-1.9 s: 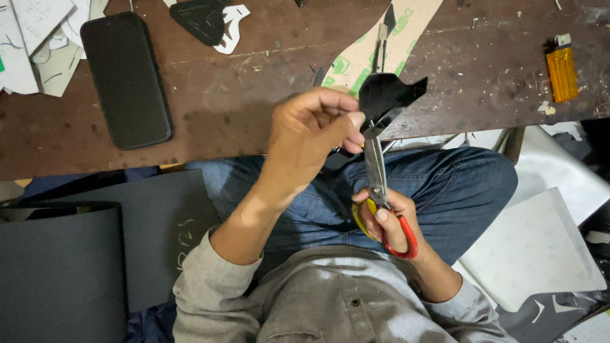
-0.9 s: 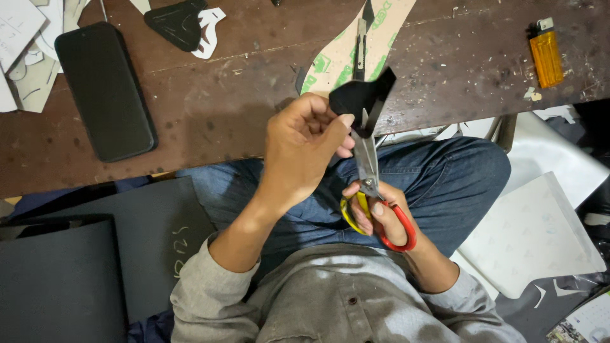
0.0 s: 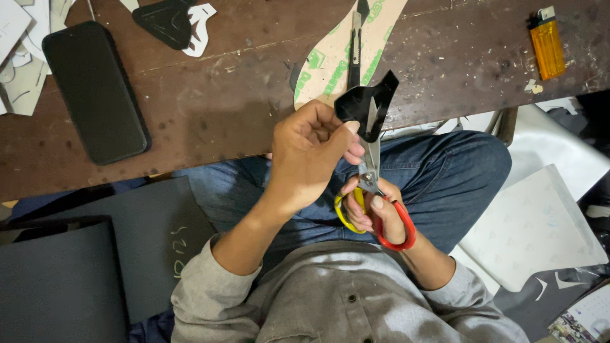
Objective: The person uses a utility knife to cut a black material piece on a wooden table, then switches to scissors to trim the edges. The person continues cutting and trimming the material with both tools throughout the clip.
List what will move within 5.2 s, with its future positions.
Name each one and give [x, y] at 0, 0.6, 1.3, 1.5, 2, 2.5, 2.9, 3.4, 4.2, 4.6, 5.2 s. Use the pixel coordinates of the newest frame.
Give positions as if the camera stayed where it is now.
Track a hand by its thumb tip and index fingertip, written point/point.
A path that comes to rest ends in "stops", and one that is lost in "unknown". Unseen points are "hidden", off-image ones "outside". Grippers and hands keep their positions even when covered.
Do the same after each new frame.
glossy black material piece: [368, 105] [364, 104] [354, 91] [357, 92] [359, 93] [355, 92] [353, 89] [354, 91] [353, 89] [354, 90] [356, 94]
left hand: [355, 125]/[351, 130] [354, 125]/[351, 133] [343, 107]/[339, 110] [348, 109]/[342, 112] [349, 110]/[344, 117] [348, 108]/[342, 115] [346, 107]/[340, 108] [345, 108]/[340, 107] [344, 105]/[340, 104] [342, 104]/[340, 102] [339, 105]/[338, 103]
right hand: [375, 200]/[343, 188] [373, 198]/[343, 188] [370, 203]/[342, 193] [370, 202]/[343, 191] [364, 197]/[342, 189] stops

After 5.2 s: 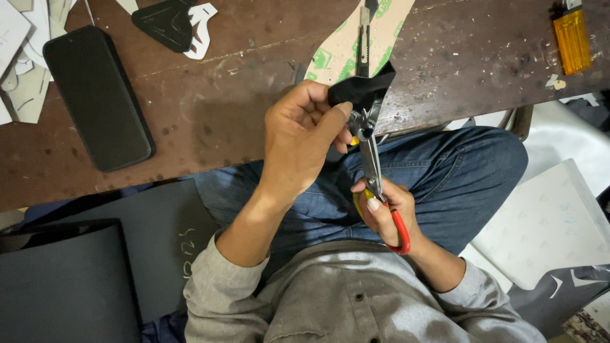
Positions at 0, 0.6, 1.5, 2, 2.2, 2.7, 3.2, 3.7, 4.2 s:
glossy black material piece: [363, 97] [363, 98] [362, 98] [362, 99] [360, 97] [365, 106] [370, 109] stops
left hand: [346, 108]/[345, 107] [344, 106]/[345, 104] [344, 108]/[344, 106] [346, 109]/[346, 106] [341, 108]/[342, 104] [353, 118]/[351, 111] [362, 126]/[357, 122] [374, 130]/[367, 116] [365, 119]/[362, 114]
right hand: [369, 200]/[352, 191] [370, 199]/[355, 190] [372, 202]/[356, 191] [370, 202]/[356, 193] [368, 201]/[355, 191] [379, 210]/[350, 191] stops

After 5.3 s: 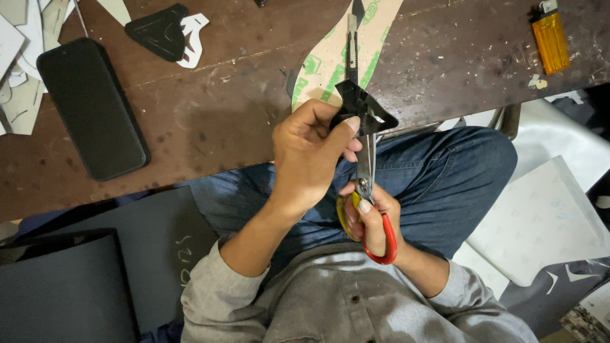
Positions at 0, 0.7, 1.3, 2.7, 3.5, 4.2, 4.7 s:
glossy black material piece: [363, 110] [357, 113] [355, 116] [348, 124] [354, 128] [360, 137] [352, 118]
black utility knife: [352, 63] [352, 63] [352, 63] [352, 63] [352, 63] [352, 63] [364, 62]
left hand: [354, 121]/[352, 123] [347, 119]/[346, 116] [346, 117]/[348, 122] [335, 129]/[341, 130] [341, 126]/[342, 122] [350, 135]/[353, 130] [337, 112]/[340, 110]
right hand: [360, 201]/[343, 192] [362, 204]/[346, 195] [361, 204]/[347, 195] [363, 206]/[353, 195] [363, 206]/[352, 193] [359, 200]/[339, 171] [362, 206]/[344, 189]

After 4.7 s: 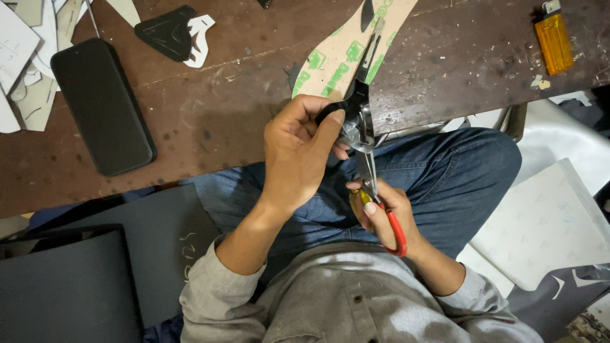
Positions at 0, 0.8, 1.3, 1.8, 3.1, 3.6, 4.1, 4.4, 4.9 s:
scissors with red and yellow handles: [368, 186] [376, 190] [378, 199] [380, 199] [376, 190] stops
glossy black material piece: [354, 117] [341, 110] [343, 111] [342, 116] [350, 121] [350, 122] stops
left hand: [339, 111]/[342, 109] [326, 105]/[329, 99] [326, 105]/[330, 101] [327, 108]/[329, 105] [336, 114]/[335, 113] stops
right hand: [364, 205]/[347, 188] [376, 211]/[351, 192] [387, 221]/[353, 212] [394, 218]/[356, 212] [377, 211]/[355, 198] [369, 206]/[355, 196] [365, 205]/[353, 198] [365, 206]/[353, 195] [373, 211]/[349, 198]

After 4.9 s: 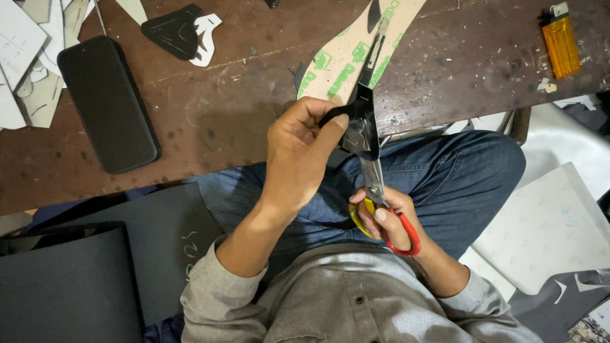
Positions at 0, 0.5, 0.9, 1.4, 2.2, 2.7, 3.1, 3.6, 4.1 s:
glossy black material piece: [359, 125] [368, 130] [364, 132] [376, 130] [375, 124] [376, 125] [380, 127] [386, 127] [387, 131]
left hand: [342, 117]/[344, 115] [352, 126]/[353, 122] [349, 119]/[348, 118] [355, 123]/[354, 120] [352, 120]/[352, 116] [352, 122]/[352, 118] [356, 125]/[356, 121] [365, 135]/[362, 131] [358, 115]/[358, 112]

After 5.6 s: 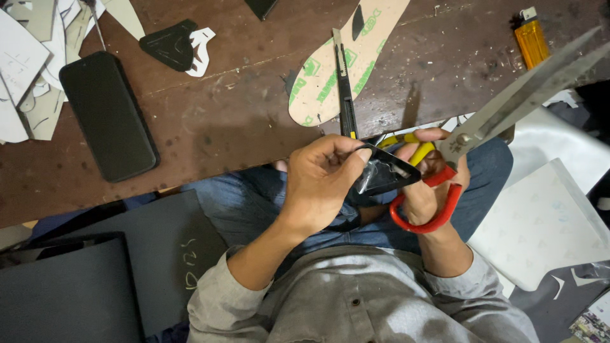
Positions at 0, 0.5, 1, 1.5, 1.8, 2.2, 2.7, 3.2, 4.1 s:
scissors with red and yellow handles: [460, 143] [373, 194] [370, 197] [370, 195] [369, 194] [367, 193] [367, 190] [368, 191] [371, 193]
glossy black material piece: [383, 171] [361, 136] [356, 129] [358, 131] [363, 134] [364, 136] [365, 136] [364, 138] [382, 127]
left hand: [366, 152]/[366, 148] [333, 121]/[333, 116] [329, 116]/[329, 111] [332, 118]/[333, 115] [338, 121]/[338, 118] [340, 124]/[340, 119] [337, 124]/[338, 121] [338, 127]/[335, 118] [354, 141]/[349, 136]
right hand: [396, 160]/[422, 132] [369, 215]/[347, 196] [369, 222]/[344, 202] [369, 217]/[345, 198] [365, 214]/[344, 199] [364, 213]/[345, 200] [360, 209]/[349, 198] [358, 210]/[346, 197] [367, 214]/[347, 201]

